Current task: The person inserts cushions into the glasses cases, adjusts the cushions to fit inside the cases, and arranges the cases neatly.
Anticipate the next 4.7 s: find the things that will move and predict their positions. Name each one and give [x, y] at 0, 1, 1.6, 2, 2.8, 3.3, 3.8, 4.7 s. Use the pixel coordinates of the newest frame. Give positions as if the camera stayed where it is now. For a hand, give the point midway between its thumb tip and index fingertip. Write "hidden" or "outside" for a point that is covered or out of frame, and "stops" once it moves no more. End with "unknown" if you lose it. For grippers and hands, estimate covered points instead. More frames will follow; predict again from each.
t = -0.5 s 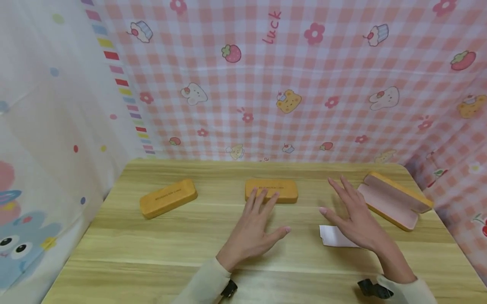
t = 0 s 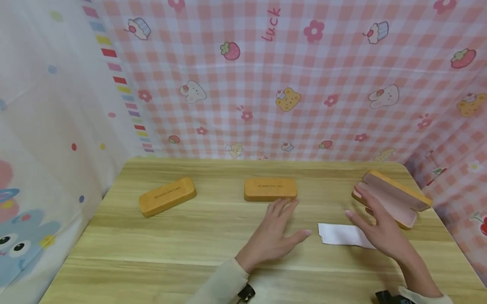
white cloth cushion: [345, 236] [345, 236] [357, 229] [354, 228] [352, 226] [352, 233] [352, 229] [355, 224]
left hand: [300, 210] [317, 221] [317, 223] [316, 224] [318, 221] [319, 224] [320, 220] [323, 211]
right hand: [344, 196] [368, 217] [364, 224] [366, 223] [366, 224] [362, 224] [365, 223] [368, 219]

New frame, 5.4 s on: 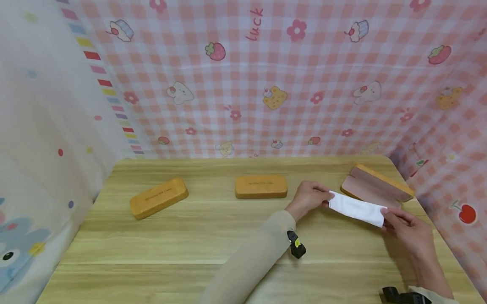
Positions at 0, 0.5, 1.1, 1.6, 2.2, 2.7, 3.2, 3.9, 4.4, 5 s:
white cloth cushion: [357, 209] [366, 201] [371, 196] [375, 194] [374, 195] stops
left hand: [327, 194] [335, 186] [341, 179] [348, 177] [346, 175] [342, 174] [348, 167] [349, 168] [349, 169] [348, 172]
right hand: [372, 207] [381, 203] [385, 200] [392, 200] [390, 202] [394, 204] unknown

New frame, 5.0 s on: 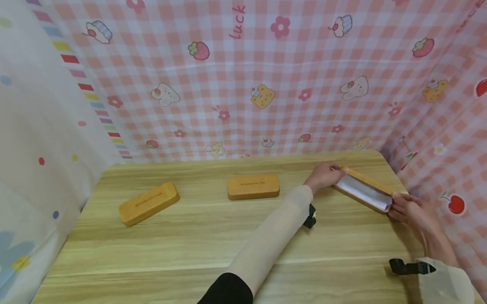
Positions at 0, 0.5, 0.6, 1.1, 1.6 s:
left hand: [339, 168] [338, 171] [338, 172] [333, 178] [330, 178]
right hand: [384, 191] [379, 197] stops

